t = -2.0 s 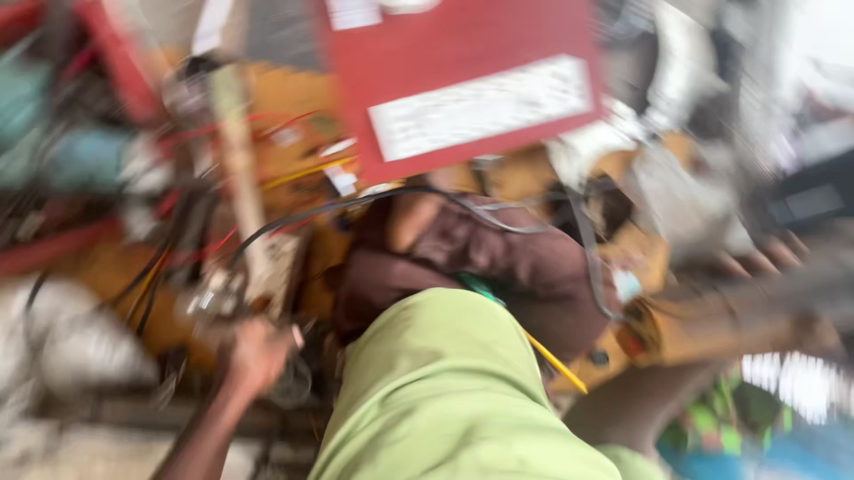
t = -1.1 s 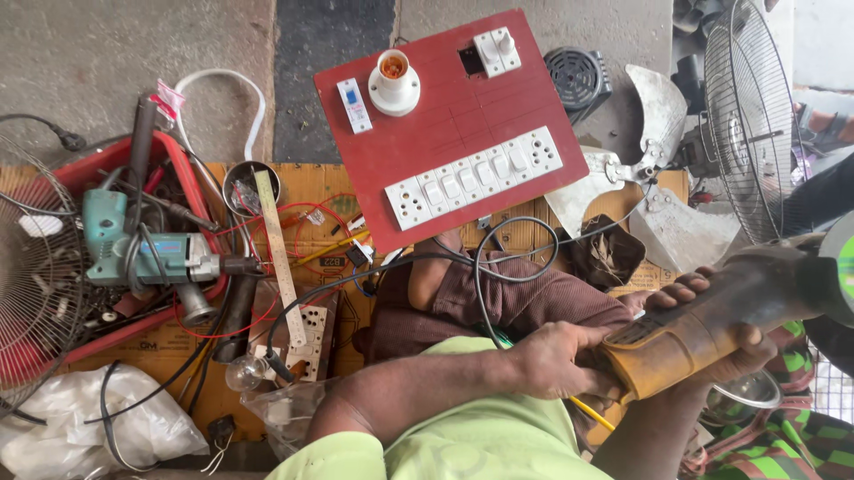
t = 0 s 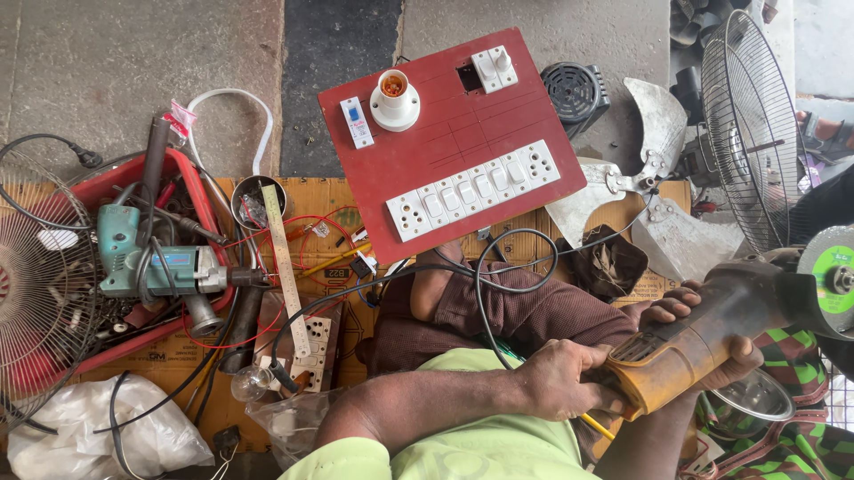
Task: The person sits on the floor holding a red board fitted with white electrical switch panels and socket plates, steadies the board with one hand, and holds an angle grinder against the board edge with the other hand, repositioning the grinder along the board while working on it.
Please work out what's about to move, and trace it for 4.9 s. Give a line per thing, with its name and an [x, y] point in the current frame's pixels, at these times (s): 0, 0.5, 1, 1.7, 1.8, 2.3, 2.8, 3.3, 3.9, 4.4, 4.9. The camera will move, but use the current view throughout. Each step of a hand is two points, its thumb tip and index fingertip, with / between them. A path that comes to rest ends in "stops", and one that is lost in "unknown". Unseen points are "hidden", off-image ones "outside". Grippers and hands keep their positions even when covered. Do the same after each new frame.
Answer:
red switchboard with white switches: [452, 147] [452, 147] [452, 147] [452, 147] [452, 147] [453, 142] [436, 123] [453, 105] [452, 110] stops
yellow angle grinder with green disc: [727, 316] [718, 323] [712, 323] [707, 319] [702, 319] [701, 310] [707, 287] [672, 262] [580, 190] [552, 172] [546, 170]
left hand: [622, 412]/[625, 380] [617, 410]/[624, 374] [611, 410]/[622, 386] [598, 400]/[610, 377] [575, 366]/[582, 348] [421, 212]/[355, 220] [368, 133]/[319, 91] [424, 97]/[402, 45] [440, 220]/[418, 104] [416, 194]/[418, 101] [411, 180]/[425, 104]
right hand: [753, 344]/[695, 286] [739, 343]/[693, 289] [727, 347]/[681, 286] [718, 343]/[678, 288] [716, 342]/[678, 291] [720, 330]/[674, 284] [709, 316]/[659, 284] [666, 297]/[637, 264] [568, 225]/[582, 179] [530, 201]/[553, 161] [524, 199]/[549, 157]

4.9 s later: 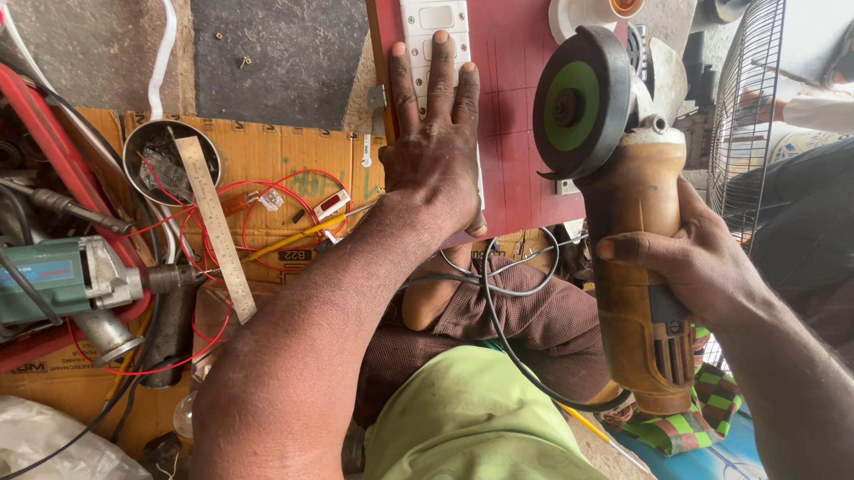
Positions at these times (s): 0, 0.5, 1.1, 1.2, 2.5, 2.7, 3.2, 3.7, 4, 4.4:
yellow angle grinder with green disc: [634, 208] [631, 205] [630, 201] [629, 201] [639, 197] [632, 200] [630, 197] [627, 197] stops
left hand: [429, 170]/[466, 65] [436, 178]/[468, 63] [427, 153]/[468, 58] [427, 157]/[467, 65] [419, 160]/[466, 59] [424, 165]/[467, 60] [421, 158]/[465, 59] stops
right hand: [612, 250]/[626, 180] [609, 247]/[627, 179] [608, 243]/[626, 175] [607, 243]/[627, 174] [614, 245]/[637, 171] [604, 244]/[629, 167] [604, 245]/[628, 175] [600, 245]/[627, 175] stops

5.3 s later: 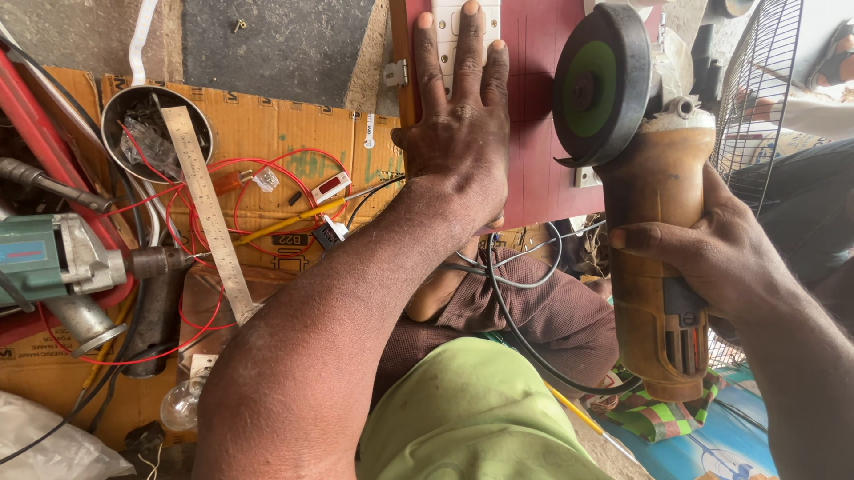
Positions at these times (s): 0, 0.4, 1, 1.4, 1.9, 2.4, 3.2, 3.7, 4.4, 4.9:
yellow angle grinder with green disc: [655, 191] [652, 189] [647, 187] [643, 186] [640, 184] [639, 183] [664, 214] [656, 205] [649, 198] [645, 195]
left hand: [443, 141]/[494, 41] [444, 143]/[491, 42] [455, 154]/[489, 41] [461, 163]/[487, 38] [459, 154]/[487, 38] [447, 152]/[483, 33] [493, 214]/[499, 38] [501, 221]/[499, 39] [495, 222]/[496, 45] [496, 227]/[497, 45]
right hand: [624, 238]/[648, 169] [620, 238]/[646, 169] [612, 236]/[638, 164] [617, 231]/[631, 156] [607, 231]/[629, 161] [614, 231]/[633, 166] [641, 251]/[660, 174] [635, 243]/[650, 172] [623, 236]/[642, 170] [624, 235]/[638, 173]

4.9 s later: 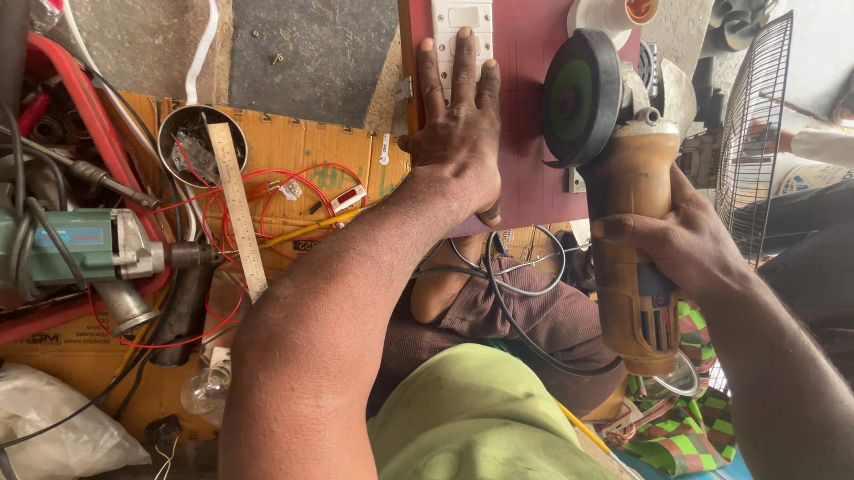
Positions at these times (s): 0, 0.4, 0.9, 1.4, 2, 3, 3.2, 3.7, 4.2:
yellow angle grinder with green disc: [631, 191] [631, 189] [630, 188] [631, 188] [663, 186] [618, 193] stops
right hand: [611, 227]/[626, 172] [612, 226]/[625, 172] [610, 226]/[623, 173] [609, 224]/[620, 172] [637, 232]/[654, 166] [596, 235]/[609, 177] [596, 235]/[613, 174] stops

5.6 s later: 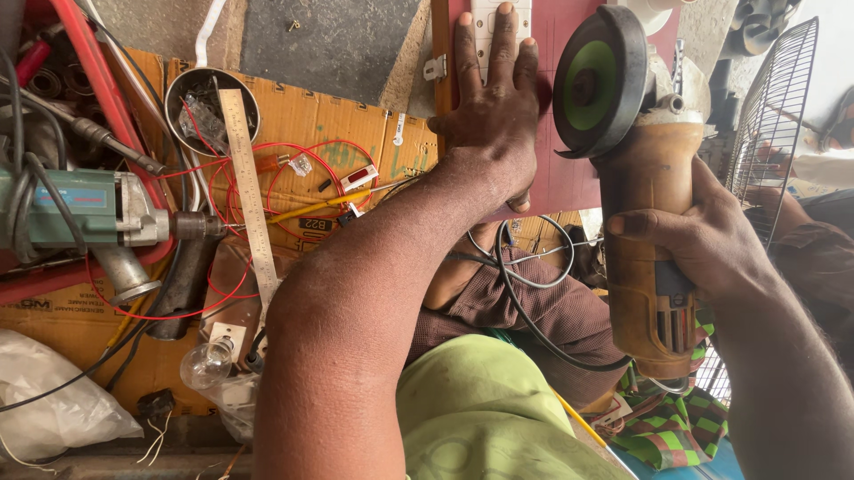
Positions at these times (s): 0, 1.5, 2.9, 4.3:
left hand: [516, 168]/[528, 31] [523, 193]/[527, 43] [522, 170]/[531, 36] [516, 149]/[529, 39]

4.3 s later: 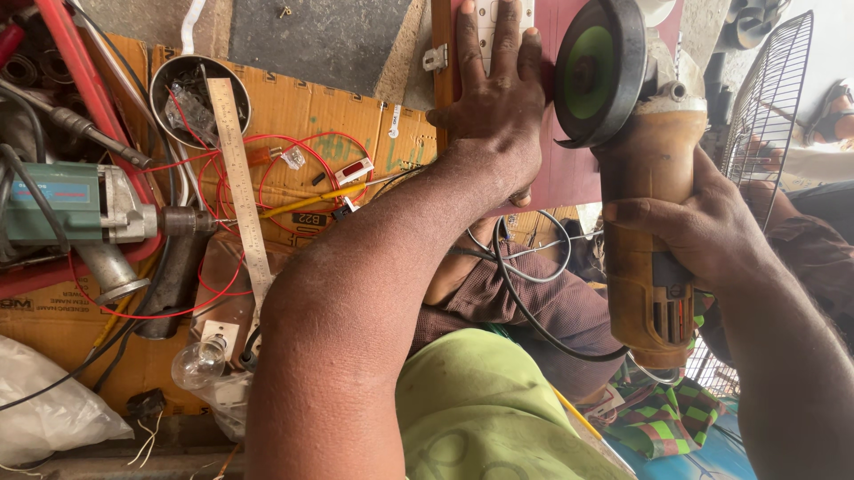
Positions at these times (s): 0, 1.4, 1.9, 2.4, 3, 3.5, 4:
left hand: [515, 140]/[530, 26] [522, 155]/[528, 29] [521, 166]/[524, 37] [522, 159]/[526, 33] [524, 145]/[527, 22] [524, 137]/[527, 24] [521, 136]/[529, 27]

